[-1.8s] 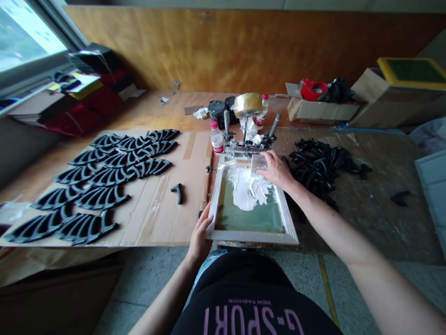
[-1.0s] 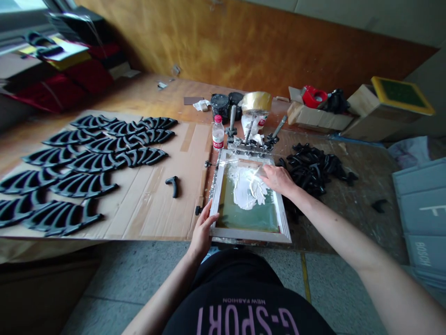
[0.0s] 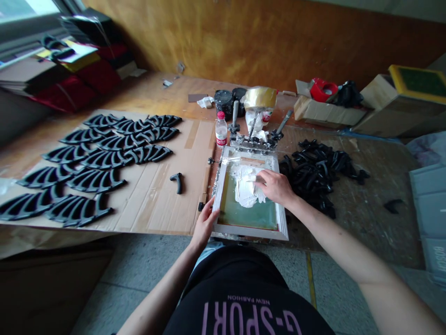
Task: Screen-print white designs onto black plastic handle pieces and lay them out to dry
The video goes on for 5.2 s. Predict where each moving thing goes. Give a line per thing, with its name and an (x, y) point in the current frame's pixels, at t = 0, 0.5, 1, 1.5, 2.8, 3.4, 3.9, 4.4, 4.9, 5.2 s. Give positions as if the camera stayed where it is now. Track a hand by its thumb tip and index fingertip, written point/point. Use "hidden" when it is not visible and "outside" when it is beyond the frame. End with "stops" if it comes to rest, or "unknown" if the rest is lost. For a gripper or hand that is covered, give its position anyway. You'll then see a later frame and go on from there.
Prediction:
screen printing frame: (249, 194) (248, 191) (249, 191) (280, 153) (275, 136) (275, 136) (287, 136) (250, 192) stops
small ink squeegee: (259, 181) (251, 199) (252, 189) (260, 127) (260, 127) hidden hidden (257, 163) (255, 191) (253, 191)
black plastic handle piece: hidden hidden hidden (252, 192) (170, 183) (177, 192) stops
black plastic handle piece: hidden hidden hidden hidden (291, 182) (248, 190) (249, 191) hidden hidden hidden
left hand: (218, 209)/(216, 198) (220, 209)/(215, 199) (220, 209)/(215, 199) (200, 138)/(219, 136) (180, 186)/(171, 189) (190, 200)/(177, 201) (204, 132)/(224, 141) (221, 197)/(217, 187) stops
right hand: (255, 182)/(258, 181) (257, 201)/(252, 204) (249, 194)/(248, 192) (277, 170)/(280, 173) (290, 186)/(293, 181) (254, 194)/(260, 193) (242, 211)/(237, 202) (261, 170)/(265, 156) (257, 198)/(253, 200) (251, 195)/(247, 193)

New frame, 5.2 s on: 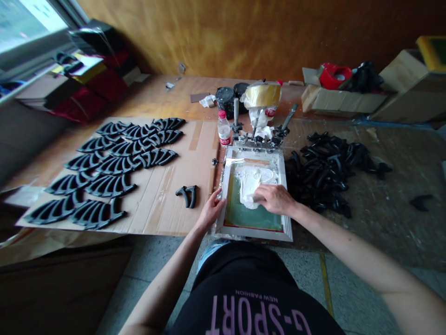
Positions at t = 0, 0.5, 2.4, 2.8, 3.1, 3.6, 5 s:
screen printing frame: (254, 193) (295, 148) (254, 193) (253, 192) (253, 193) (286, 159) (296, 134)
small ink squeegee: (256, 195) (259, 127) (258, 165) (258, 199) (255, 199) (265, 133) (265, 133)
left hand: (226, 199)/(222, 189) (208, 143)/(222, 141) (226, 198)/(221, 188) (225, 198)/(223, 191) (226, 197)/(223, 190) (205, 147)/(221, 148) (200, 143)/(215, 142)
right hand: (256, 197)/(253, 195) (279, 174)/(283, 176) (261, 171)/(261, 159) (263, 201)/(259, 202) (257, 199)/(253, 199) (286, 167)/(287, 168) (259, 197)/(251, 192)

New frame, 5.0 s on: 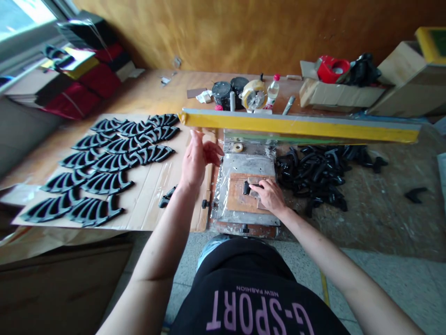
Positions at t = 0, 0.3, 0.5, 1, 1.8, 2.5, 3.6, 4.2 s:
screen printing frame: (293, 128) (259, 190) (252, 187) (252, 188) (289, 146) (271, 131) (259, 189) (251, 187)
small ink squeegee: (263, 112) (263, 112) (257, 158) (256, 187) (262, 118) (262, 118) (262, 118) (253, 194)
black plastic handle piece: (252, 188) hidden hidden hidden (256, 188) (165, 208) stops
left hand: (195, 135)/(211, 135) (211, 178)/(219, 176) (223, 193)/(218, 183) (223, 192)/(220, 186) (201, 134)/(214, 135) (177, 203)/(185, 206) (214, 180)/(220, 178) (223, 193)/(220, 186)
right hand: (257, 191)/(249, 187) (290, 169)/(287, 162) (265, 165)/(267, 150) (260, 193)/(256, 194) (282, 160)/(284, 161) (282, 184)/(280, 186) (289, 170)/(285, 166) (260, 194)/(255, 196)

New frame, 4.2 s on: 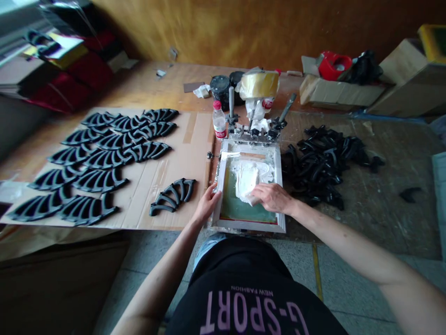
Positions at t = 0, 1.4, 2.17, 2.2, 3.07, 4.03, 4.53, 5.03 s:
screen printing frame: (249, 186) (292, 125) stops
small ink squeegee: (252, 195) hidden hidden hidden hidden (261, 119) stops
black plastic handle piece: (190, 188) (190, 188) (185, 184) (186, 184) (185, 186) (178, 189) (185, 188) (185, 189)
black plastic handle piece: (183, 188) (183, 188) (183, 188) (183, 188) (180, 182) (156, 169) (160, 171) (160, 171)
black plastic handle piece: (176, 193) (176, 193) (176, 193) (176, 193) (172, 182) (147, 169) (153, 170) (153, 170)
black plastic handle piece: (168, 199) (168, 199) (168, 199) (168, 199) (164, 184) (139, 167) (146, 170) (146, 170)
black plastic handle piece: (161, 207) (161, 207) (161, 207) (161, 207) (150, 185) (129, 167) (138, 171) (138, 171)
black plastic handle piece: hidden (227, 191) (142, 217) (142, 216) (129, 190) (116, 169) (129, 173) (129, 173)
left hand: (221, 192)/(218, 185) (232, 198)/(240, 201) (161, 210)/(172, 224) (161, 209)/(171, 222) (178, 194)/(172, 186) (155, 180)/(146, 172) (186, 191)/(180, 184) (211, 183)/(207, 175)
right hand: (258, 194)/(253, 196) (239, 194)/(242, 195) (181, 201)/(181, 194) (181, 201)/(181, 193) (184, 200)/(182, 197) (178, 205)/(177, 203) (296, 192)/(293, 192) (300, 198)/(302, 189)

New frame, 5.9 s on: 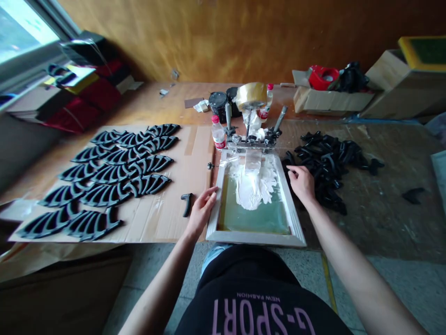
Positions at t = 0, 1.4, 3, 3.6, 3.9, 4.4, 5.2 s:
screen printing frame: (254, 197) (285, 141) (253, 197) (250, 194) (250, 194) (276, 160) (277, 140)
small ink squeegee: (253, 161) (253, 161) (253, 161) (254, 198) (251, 198) (259, 130) (259, 130)
black plastic handle piece: hidden hidden hidden hidden hidden (254, 195) (164, 213)
left hand: (216, 194)/(218, 189) (189, 147)/(211, 145) (214, 199)/(216, 192) (221, 204)/(219, 196) (222, 203)/(218, 195) (192, 152)/(210, 147) (174, 208)/(180, 214)
right hand: (283, 171)/(282, 166) (267, 185)/(272, 186) (287, 179)/(285, 174) (257, 203)/(254, 204) (250, 201)/(247, 200) (281, 168)/(281, 173) (295, 192)/(295, 195)

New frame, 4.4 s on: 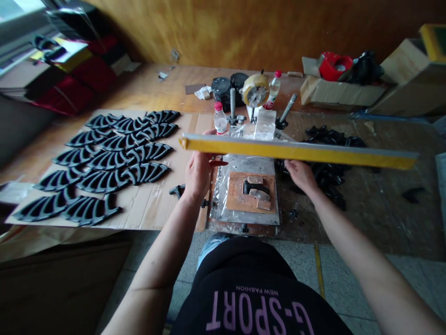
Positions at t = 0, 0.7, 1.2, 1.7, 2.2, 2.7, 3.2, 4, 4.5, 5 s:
screen printing frame: (286, 151) (290, 126) (290, 126) (260, 189) (251, 185) (251, 185) (291, 140) (292, 128) (292, 128) (262, 187)
small ink squeegee: (265, 124) (265, 124) (265, 124) (265, 124) (252, 188) (255, 182) (267, 116) stops
black plastic handle piece: (256, 187) (164, 201) (167, 200) (171, 198) stops
black plastic handle piece: hidden (296, 188) (262, 188) hidden hidden hidden (256, 187) (161, 208) (165, 204) (165, 204)
black plastic handle piece: hidden hidden hidden hidden hidden hidden hidden (301, 172) (254, 185) hidden
left hand: (195, 137)/(214, 133) (174, 197)/(180, 203) (192, 163)/(196, 167) (209, 178)/(218, 177) (222, 192)/(219, 185) (223, 191)/(219, 184) (195, 136)/(214, 134) (169, 203)/(171, 215) (193, 158)/(198, 159) (211, 171)/(220, 170)
right hand: (285, 161)/(284, 166) (296, 187)/(296, 189) (272, 193)/(266, 185) unknown

